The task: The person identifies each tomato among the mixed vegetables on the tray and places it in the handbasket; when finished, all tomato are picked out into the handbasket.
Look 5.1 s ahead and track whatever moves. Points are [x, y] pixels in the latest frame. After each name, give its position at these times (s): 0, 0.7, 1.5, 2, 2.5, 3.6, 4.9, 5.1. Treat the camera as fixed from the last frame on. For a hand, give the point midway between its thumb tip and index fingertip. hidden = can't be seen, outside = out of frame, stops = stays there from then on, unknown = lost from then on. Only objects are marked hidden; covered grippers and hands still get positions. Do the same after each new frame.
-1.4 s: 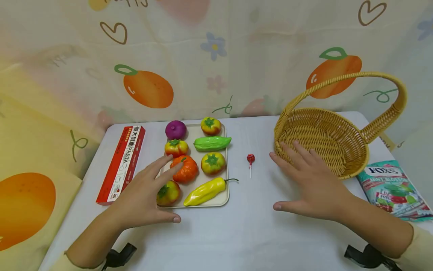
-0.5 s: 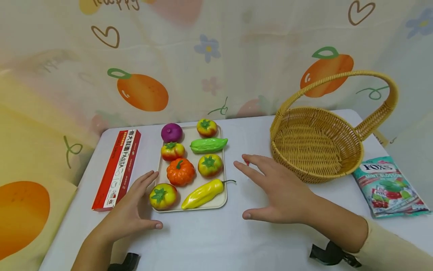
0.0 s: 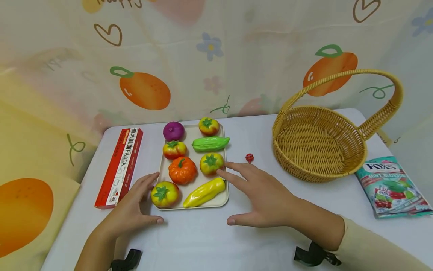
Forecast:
right hand: [217, 195] [195, 198] [172, 202] [160, 200] [160, 199] [156, 201] [160, 196] [162, 193]

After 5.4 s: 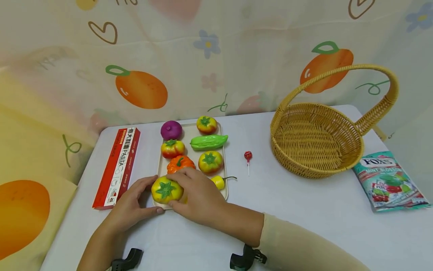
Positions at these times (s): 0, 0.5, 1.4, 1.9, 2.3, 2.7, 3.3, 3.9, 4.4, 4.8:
yellow-red tomato: [166, 190] [172, 184] [192, 185] [212, 182] [226, 180] [243, 173] [273, 160] [294, 143] [298, 130] [296, 126]
right hand: [165, 190] [171, 183] [189, 183] [209, 181] [223, 177] [240, 170] [270, 158] [292, 139] [295, 127] [293, 122]

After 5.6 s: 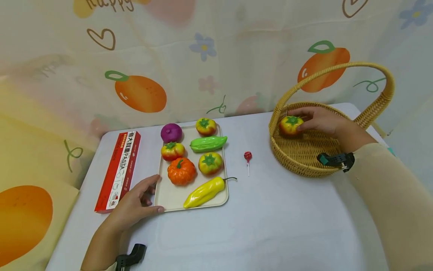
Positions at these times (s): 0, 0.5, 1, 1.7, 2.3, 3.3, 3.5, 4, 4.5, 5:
right hand: [286, 122] [285, 123] [286, 122] [295, 116] [301, 112] [299, 127] [296, 131] [284, 146] [268, 153] [250, 155]

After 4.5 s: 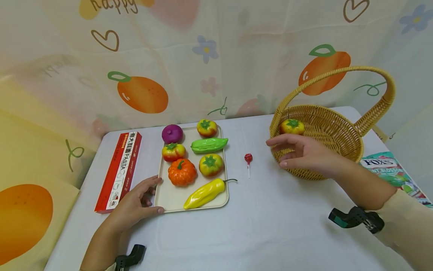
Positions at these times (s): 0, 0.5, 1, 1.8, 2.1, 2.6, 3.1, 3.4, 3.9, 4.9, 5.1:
right hand: [268, 154] [251, 156] [235, 160] [221, 158] [216, 159] [211, 159] stops

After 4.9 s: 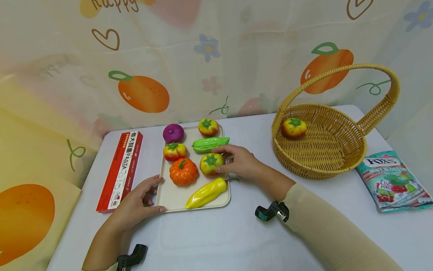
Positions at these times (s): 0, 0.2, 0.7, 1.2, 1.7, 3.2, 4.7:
yellow-red tomato: [212, 164] [212, 163] [212, 163] [218, 163] [230, 162] [273, 154] [318, 127]
right hand: [210, 160] [211, 159] [211, 160] [217, 160] [228, 158] [270, 152] [312, 123]

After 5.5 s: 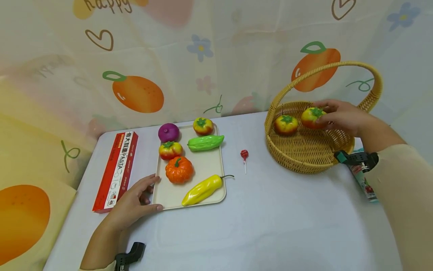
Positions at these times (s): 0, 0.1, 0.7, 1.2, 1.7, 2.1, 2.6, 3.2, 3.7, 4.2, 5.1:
yellow-red tomato: [314, 117] [313, 120] [311, 127] stops
right hand: [307, 113] [307, 115] [305, 122] [304, 122] [305, 119] [308, 118] [305, 113] [296, 126] [281, 137] [260, 142] [226, 138]

